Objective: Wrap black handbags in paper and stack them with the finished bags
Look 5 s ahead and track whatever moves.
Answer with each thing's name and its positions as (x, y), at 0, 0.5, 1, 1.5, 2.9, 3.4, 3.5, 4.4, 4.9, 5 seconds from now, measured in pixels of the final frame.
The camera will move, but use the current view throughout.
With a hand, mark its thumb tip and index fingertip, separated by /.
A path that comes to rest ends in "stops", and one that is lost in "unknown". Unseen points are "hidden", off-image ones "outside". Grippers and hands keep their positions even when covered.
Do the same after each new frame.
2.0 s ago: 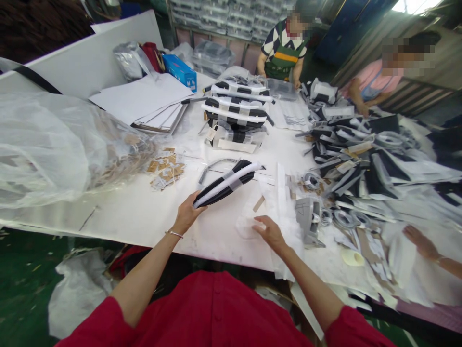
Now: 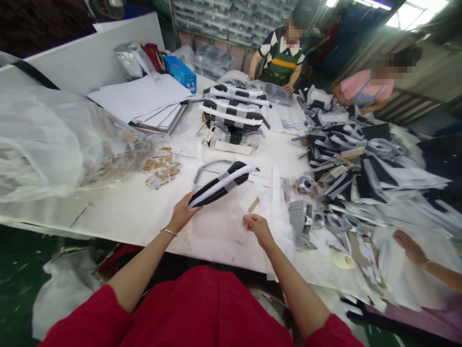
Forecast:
black handbag with white protective strips: (222, 184) (224, 183) (233, 189) (224, 201) (218, 198) (223, 202) (223, 202) (224, 202) (225, 199) (225, 198)
translucent wrapping paper sheet: (225, 224) (210, 232) (201, 231) stops
left hand: (200, 205)/(197, 191) (201, 206)/(197, 191) (206, 202)/(209, 190) (201, 215)/(210, 209) (205, 210)/(208, 204) (203, 209)/(210, 206) (202, 211)/(209, 207) (201, 210)/(211, 207) (202, 204)/(213, 201) (202, 200)/(214, 198)
right hand: (245, 215)/(245, 221) (219, 236)/(220, 219) (209, 219)/(206, 206) (228, 200)/(226, 201) (217, 182)/(221, 185) (204, 215)/(204, 213) (212, 223)/(213, 223) (217, 232)/(218, 232) (212, 229)/(212, 226) (205, 230)/(202, 227)

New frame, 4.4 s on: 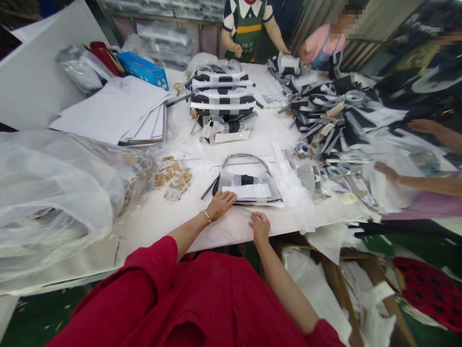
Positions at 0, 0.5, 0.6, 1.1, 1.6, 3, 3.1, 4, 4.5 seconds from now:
translucent wrapping paper sheet: (235, 224) (235, 224) (235, 224) (227, 224) (229, 225) (235, 196) (235, 195) (236, 191) (237, 191)
right hand: (251, 215)/(251, 215) (249, 213)/(247, 211) (245, 216)/(240, 215) (236, 231)/(231, 225) (236, 227)/(235, 230) (235, 196)/(235, 199) (236, 194)/(237, 197) (236, 189)/(238, 192) (237, 189)/(237, 192)

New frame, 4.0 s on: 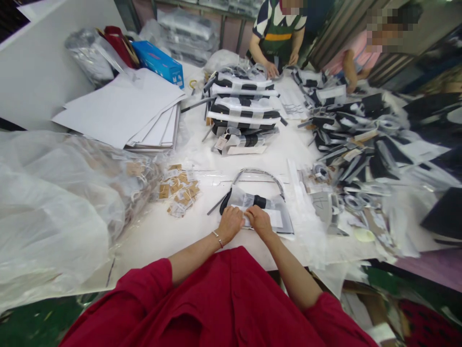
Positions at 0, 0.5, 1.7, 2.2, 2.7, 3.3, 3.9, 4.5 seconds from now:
translucent wrapping paper sheet: (246, 214) (248, 216) (263, 217) (266, 219) (262, 226) (260, 226) (254, 219) (255, 216)
left hand: (243, 218)/(241, 218) (243, 233)/(251, 227) (244, 231)/(251, 220) (246, 233)/(250, 219) (250, 233)/(251, 221) (252, 232)/(251, 221) stops
right hand: (247, 211)/(247, 215) (247, 212)/(247, 214) (358, 233)/(348, 231) (352, 227)/(345, 228) (345, 245)/(344, 247) (250, 220)/(253, 219) (248, 217)/(244, 211) (246, 201)/(246, 183)

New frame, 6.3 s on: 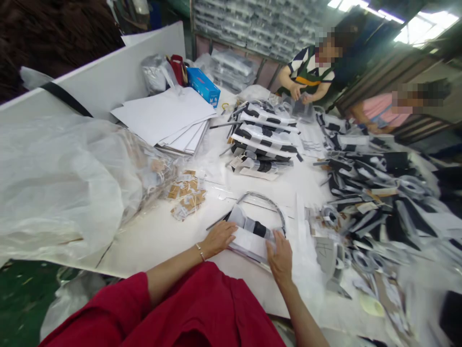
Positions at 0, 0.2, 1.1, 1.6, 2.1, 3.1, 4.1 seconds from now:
small hang tag with string: hidden hidden hidden hidden (187, 205) (212, 224) (233, 226)
left hand: (233, 236)/(237, 228) (227, 228)/(233, 216) (245, 229)/(247, 209) (219, 213)/(219, 209) (198, 207)/(197, 207) (209, 208)/(215, 209) (219, 227)/(214, 229)
right hand: (270, 242)/(274, 232) (289, 241)/(289, 242) unknown

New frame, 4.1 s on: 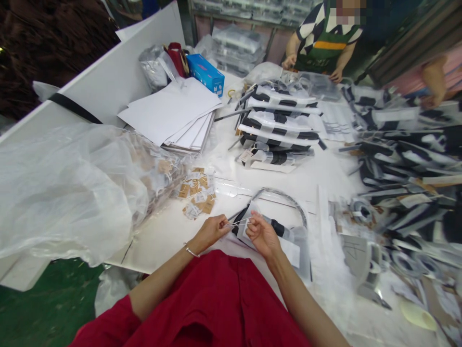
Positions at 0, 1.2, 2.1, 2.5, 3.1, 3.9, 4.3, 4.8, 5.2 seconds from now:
small hang tag with string: (245, 227) (255, 201) (256, 202) (260, 202) (242, 202) (240, 210) (239, 209) (232, 218) (223, 224)
left hand: (230, 227)/(225, 229) (253, 197)/(253, 197) (246, 190)/(242, 196) (244, 195)/(240, 200) (240, 193)/(241, 199) (237, 211)/(240, 201) (241, 208)/(239, 211) (234, 221)/(232, 222) (223, 230)/(218, 231)
right hand: (253, 216)/(253, 214) (254, 198)/(250, 196) (254, 201)/(255, 200) (258, 206)/(259, 206) (242, 202)/(243, 204) (241, 205)/(239, 206) (246, 204)/(241, 202) (243, 197)/(242, 198) (242, 204)/(241, 208)

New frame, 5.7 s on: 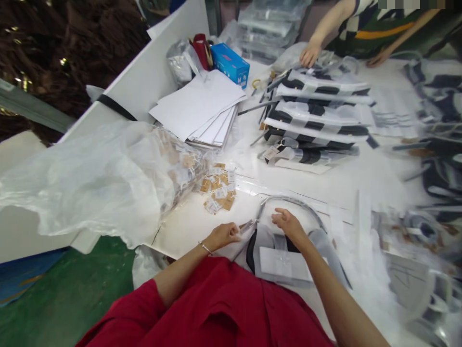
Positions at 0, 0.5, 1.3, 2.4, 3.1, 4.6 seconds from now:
black handbag with white protective strips: (290, 258) (288, 260) (271, 253) (278, 252) (284, 264) (279, 262)
translucent wrapping paper sheet: (282, 261) (280, 260) (264, 252) (271, 253) (276, 266) (272, 264)
coiled gray wrapped strap: (386, 231) (386, 231) (386, 231) (423, 221) (287, 230) (277, 213)
left hand: (238, 237)/(235, 235) (235, 219)/(238, 213) (257, 211)/(255, 204) (252, 217)/(247, 212) (257, 221)/(256, 214) (275, 212)/(276, 204)
right hand: (273, 216)/(274, 213) (268, 258)/(263, 244) (318, 275)/(316, 271) (422, 226)/(422, 225) (295, 223)/(293, 216) (281, 211)/(283, 209)

